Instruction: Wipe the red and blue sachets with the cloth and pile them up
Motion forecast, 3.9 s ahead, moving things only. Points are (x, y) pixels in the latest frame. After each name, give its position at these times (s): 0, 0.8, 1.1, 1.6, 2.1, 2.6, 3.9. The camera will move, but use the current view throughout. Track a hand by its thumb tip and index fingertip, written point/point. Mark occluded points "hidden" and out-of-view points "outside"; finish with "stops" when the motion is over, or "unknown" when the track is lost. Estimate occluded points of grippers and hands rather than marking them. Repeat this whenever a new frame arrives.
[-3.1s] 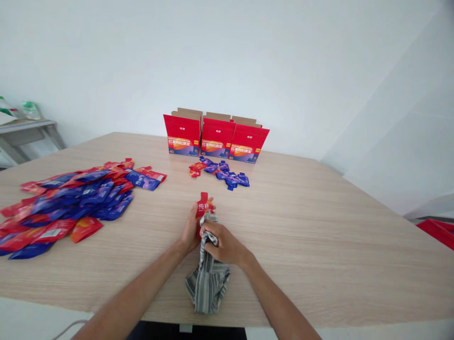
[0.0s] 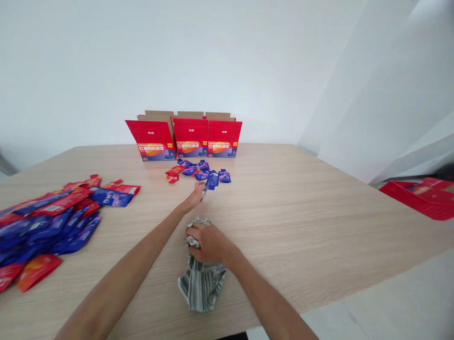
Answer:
grey striped cloth: (201, 276) (200, 244) (192, 278) (199, 251) (187, 276) (187, 273) (199, 253)
blue sachet: (205, 189) (196, 226) (181, 215) (186, 229) (174, 223) (170, 225) (179, 232)
left hand: (206, 187)/(209, 187) (201, 231)/(204, 240) (187, 217)/(194, 228) (198, 226)/(207, 234) (186, 215)/(191, 222) (186, 214)/(188, 212) (202, 224)/(210, 225)
right hand: (190, 247)/(187, 243) (210, 218)/(208, 219) (191, 248)/(185, 247) (206, 225)/(205, 226) (194, 245)/(191, 245) (195, 245)/(194, 246) (205, 225)/(203, 227)

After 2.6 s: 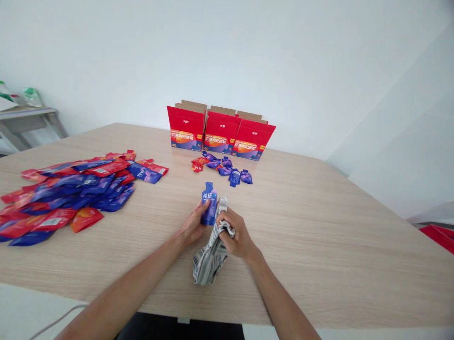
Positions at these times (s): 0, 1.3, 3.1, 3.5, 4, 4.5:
grey striped cloth: (211, 253) (221, 239) (212, 271) (212, 272) (212, 268) (213, 268)
blue sachet: (209, 205) (225, 213) hidden hidden hidden hidden
left hand: (211, 201)/(213, 200) (227, 214)/(234, 217) (122, 164)/(110, 162) (155, 172)/(153, 166) (237, 182)/(231, 175) (231, 182)/(231, 178)
right hand: (221, 231)/(220, 231) (230, 215)/(229, 216) (211, 241)/(204, 238) (207, 242)/(201, 238) stops

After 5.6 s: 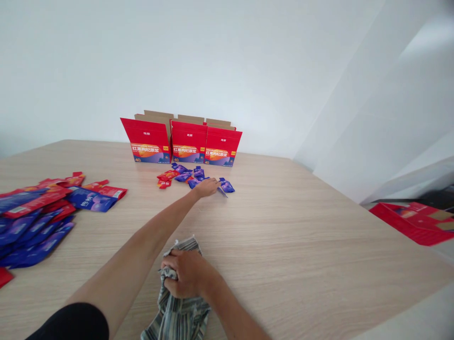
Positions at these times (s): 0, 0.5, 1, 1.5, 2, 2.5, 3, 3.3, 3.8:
grey striped cloth: (177, 306) (186, 255) (171, 292) (168, 307) (177, 285) (167, 300) (181, 282) (167, 306) (175, 294)
blue sachet: (221, 190) (200, 200) (188, 223) (176, 228) (184, 245) (174, 234) (168, 243) (164, 249) (174, 253)
left hand: (216, 189)/(219, 189) (203, 192)/(203, 198) (185, 226)/(191, 235) (172, 228)/(189, 226) (185, 240)/(197, 238) (174, 236)/(189, 233) unknown
right hand: (164, 282)/(163, 273) (202, 235)/(200, 236) (179, 255)/(177, 257) (173, 268)/(168, 267) (187, 246)/(185, 250) (175, 263)/(170, 263) (196, 243)/(200, 246) (178, 267)/(177, 269) (183, 256)/(182, 259)

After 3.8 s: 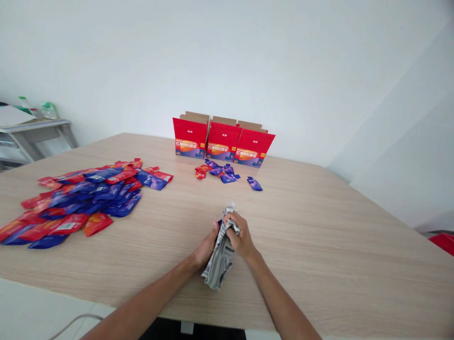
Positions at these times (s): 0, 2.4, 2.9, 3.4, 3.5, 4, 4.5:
grey striped cloth: (221, 254) (216, 279) (217, 280) (216, 278) (216, 277) (215, 274) (216, 269)
left hand: (219, 220)/(234, 226) (129, 167)/(110, 170) (132, 173)/(115, 170) (146, 167)/(129, 168) (145, 172)/(136, 166) (185, 175)/(185, 170) (208, 174)/(200, 167)
right hand: (226, 229)/(226, 230) (213, 248)/(206, 246) (210, 248)/(205, 247) (207, 249)/(203, 247) (206, 250)/(203, 247) (203, 254)/(201, 249) (203, 253)/(201, 247)

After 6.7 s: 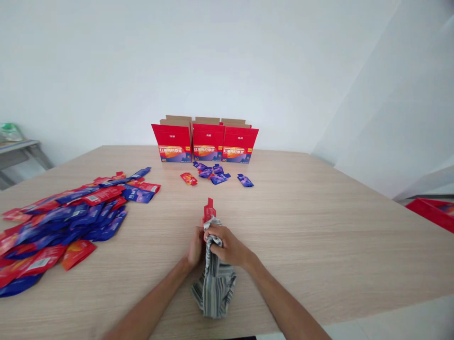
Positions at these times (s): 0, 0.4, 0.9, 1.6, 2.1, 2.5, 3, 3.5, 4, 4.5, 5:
grey striped cloth: (214, 279) (211, 264) (214, 262) (211, 256) (214, 283) (211, 282) (211, 281) (211, 283) (209, 278) (209, 276) (219, 247)
red sachet: (209, 214) (204, 213) (219, 211) (216, 214) (180, 206) (98, 184) (78, 193) hidden hidden hidden hidden
red sachet: (189, 178) (189, 178) (189, 178) (189, 178) (189, 178) (189, 178) (189, 178) (189, 178) (189, 178) (203, 184) (217, 207)
left hand: (208, 225)/(210, 233) (209, 219)/(208, 215) (213, 221)/(220, 223) (212, 219)/(219, 223) (174, 204)/(181, 198) (115, 180)/(103, 178) (91, 184)/(81, 184) (177, 194)/(185, 184) (195, 191)/(194, 182) (203, 188)/(201, 184) (215, 204)/(226, 210)
right hand: (214, 247)/(210, 245) (219, 240)/(218, 240) (216, 238)/(213, 237) (217, 234)/(214, 233) (210, 251)/(205, 250) (210, 251)/(204, 249) (208, 251)/(203, 250) (202, 256)/(196, 253) (198, 259)/(193, 253) (197, 258)/(193, 253) (222, 226)/(218, 224)

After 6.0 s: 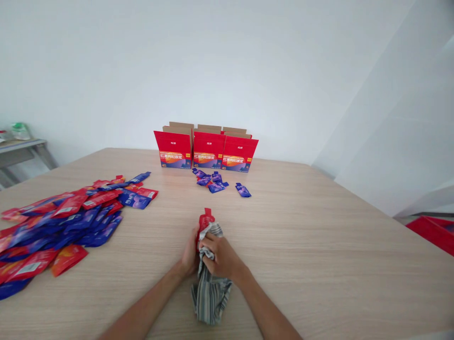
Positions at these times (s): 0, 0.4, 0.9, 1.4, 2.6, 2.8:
grey striped cloth: (210, 284) (212, 260) (207, 281) (208, 291) (210, 290) (210, 268)
red sachet: (206, 224) (214, 234) (210, 225) (201, 223) (209, 221) (214, 227)
left hand: (201, 224)/(211, 229) (215, 233)/(224, 236) (206, 226)/(218, 233) (203, 224)/(208, 233) (207, 226)/(216, 231) (212, 231)/(217, 227)
right hand: (206, 254)/(202, 254) (220, 238)/(217, 238) (210, 252)/(205, 250) (206, 260)/(201, 259) (208, 256)/(204, 255) (217, 244)/(213, 243)

